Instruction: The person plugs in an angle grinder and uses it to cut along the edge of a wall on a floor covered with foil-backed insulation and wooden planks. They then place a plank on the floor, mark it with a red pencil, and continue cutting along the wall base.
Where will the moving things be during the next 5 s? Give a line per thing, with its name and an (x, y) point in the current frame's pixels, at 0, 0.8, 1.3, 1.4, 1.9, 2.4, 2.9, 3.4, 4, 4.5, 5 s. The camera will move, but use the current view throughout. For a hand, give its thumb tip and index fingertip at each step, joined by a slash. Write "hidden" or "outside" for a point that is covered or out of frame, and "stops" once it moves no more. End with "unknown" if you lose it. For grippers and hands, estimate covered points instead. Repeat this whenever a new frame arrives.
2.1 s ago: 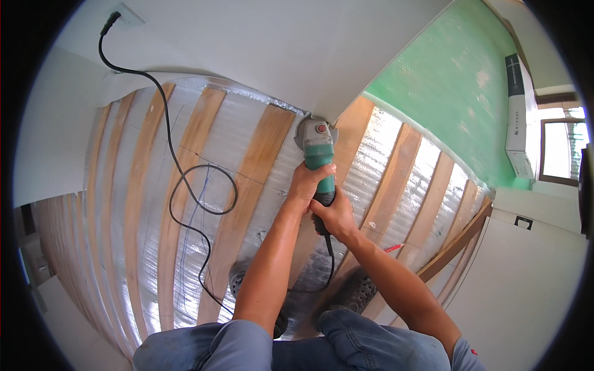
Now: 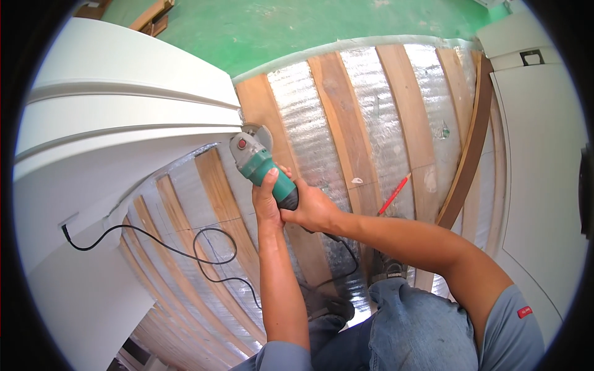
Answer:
green angle grinder: (260, 168) (262, 165) (263, 162) (263, 161) (266, 159) (270, 157) (273, 154) (278, 150) (275, 152) (273, 151) (271, 149)
left hand: (275, 170)/(276, 164) (278, 166)/(279, 162) (279, 163)/(280, 159) (280, 163)/(280, 158) (282, 159)/(283, 155) (286, 157)/(286, 154) (287, 155)/(291, 154) (295, 152)/(289, 147) (290, 150)/(294, 150) (290, 150)/(293, 149) (289, 146)/(291, 146)
right hand: (281, 212)/(295, 191) (286, 208)/(299, 186) (288, 206)/(301, 185) (288, 205)/(302, 184) (293, 203)/(306, 181) (294, 202)/(306, 180) (294, 200)/(305, 173) (301, 195)/(310, 175) (300, 195)/(312, 168) (301, 194)/(311, 167) (302, 190)/(311, 165)

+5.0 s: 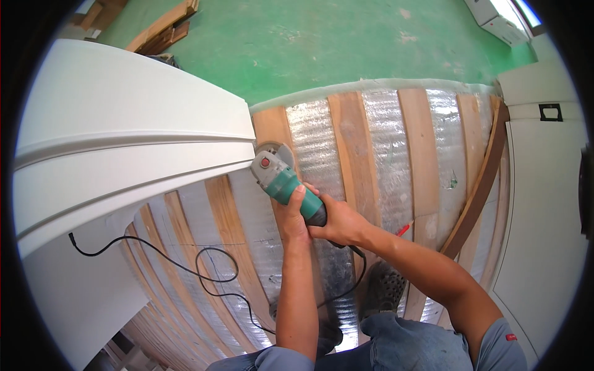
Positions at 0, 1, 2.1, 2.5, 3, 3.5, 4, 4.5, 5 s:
green angle grinder: (283, 185) (287, 178) (289, 172) (289, 169) (289, 168) (289, 167) (290, 166) (293, 164) (297, 164)
left hand: (301, 187)/(303, 184) (307, 177)/(304, 173) (309, 170)/(304, 167) (309, 168)/(305, 165) (309, 167)/(307, 165) (310, 165)/(306, 163) (310, 163)/(306, 161) (310, 162)/(307, 160) (316, 163)/(312, 163)
right hand: (308, 229)/(320, 202) (315, 223)/(324, 194) (321, 215)/(327, 184) (321, 213)/(327, 182) (322, 212)/(327, 182) (324, 210)/(327, 179) (324, 209)/(329, 175) (325, 207)/(330, 174) (328, 209)/(333, 182)

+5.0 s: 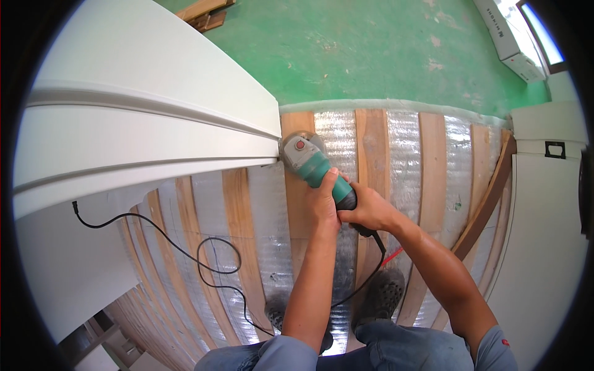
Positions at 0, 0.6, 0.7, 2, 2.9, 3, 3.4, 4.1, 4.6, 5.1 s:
green angle grinder: (316, 169) (339, 192) (358, 197) (410, 194) (439, 205) (453, 210) (494, 187) (417, 101) (362, 116) (331, 152)
small wood offcut: hidden hidden hidden (261, 164) (346, 136) stops
left hand: (335, 170)/(331, 170) (359, 199)/(353, 194) (374, 206)/(368, 197) (261, 177)/(255, 172) (288, 326)/(292, 309) (292, 323)/(297, 310) (292, 330)/(296, 317) (281, 303)/(284, 286) (391, 158)/(378, 161) (338, 142)/(343, 144)
right hand: (340, 215)/(346, 190) (352, 244)/(360, 217) (359, 244)/(371, 210) (397, 241)/(406, 222) (412, 254)/(422, 237) (421, 262)/(431, 244) (457, 255)/(461, 240) (442, 145)/(440, 123) (408, 139)/(398, 120) (379, 174)/(361, 146)

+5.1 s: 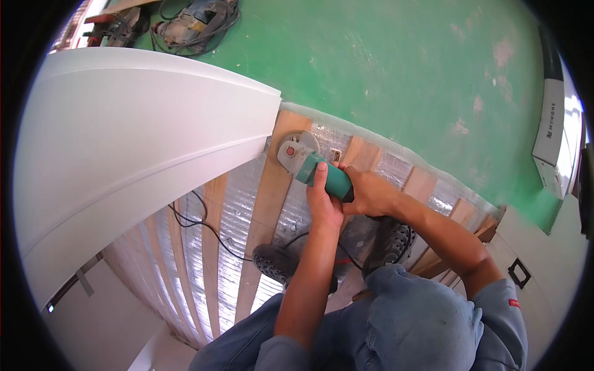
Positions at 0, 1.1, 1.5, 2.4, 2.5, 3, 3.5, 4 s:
green angle grinder: (312, 168) (302, 167) stops
right hand: (344, 207)/(343, 171) (332, 203)/(332, 167) (329, 202)/(330, 165) (330, 203)/(333, 167) stops

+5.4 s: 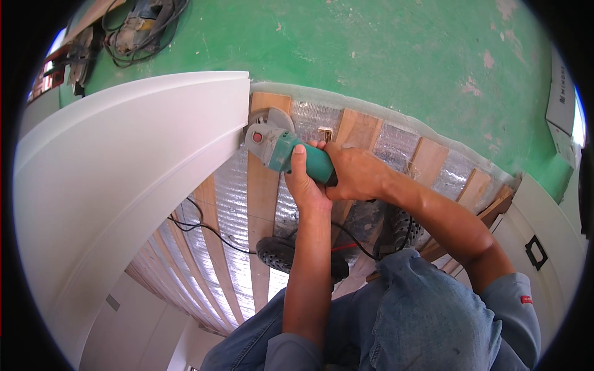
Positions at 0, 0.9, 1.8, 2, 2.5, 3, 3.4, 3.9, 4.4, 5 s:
green angle grinder: (285, 152) (284, 150) (284, 149) (285, 149) (285, 147) (285, 146) (284, 147) (285, 146) (287, 140) (292, 136)
right hand: (327, 189)/(327, 149) (326, 187)/(327, 146) (325, 188)/(326, 146) (325, 188)/(327, 146) (326, 186)/(328, 145) (325, 186)/(329, 147) (325, 187)/(328, 146) (325, 186)/(331, 148) (328, 183)/(331, 142) (331, 180)/(334, 136)

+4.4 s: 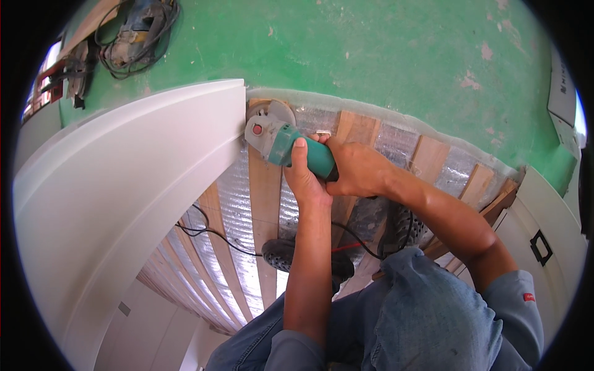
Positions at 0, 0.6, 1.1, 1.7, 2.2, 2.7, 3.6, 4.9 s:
left hand: (297, 140)/(311, 138) (305, 135)/(313, 135) (307, 133)/(313, 131) (306, 133)/(311, 132) (306, 136)/(312, 135) (307, 139)/(311, 136) (305, 136)/(310, 134) (303, 143)/(306, 140)

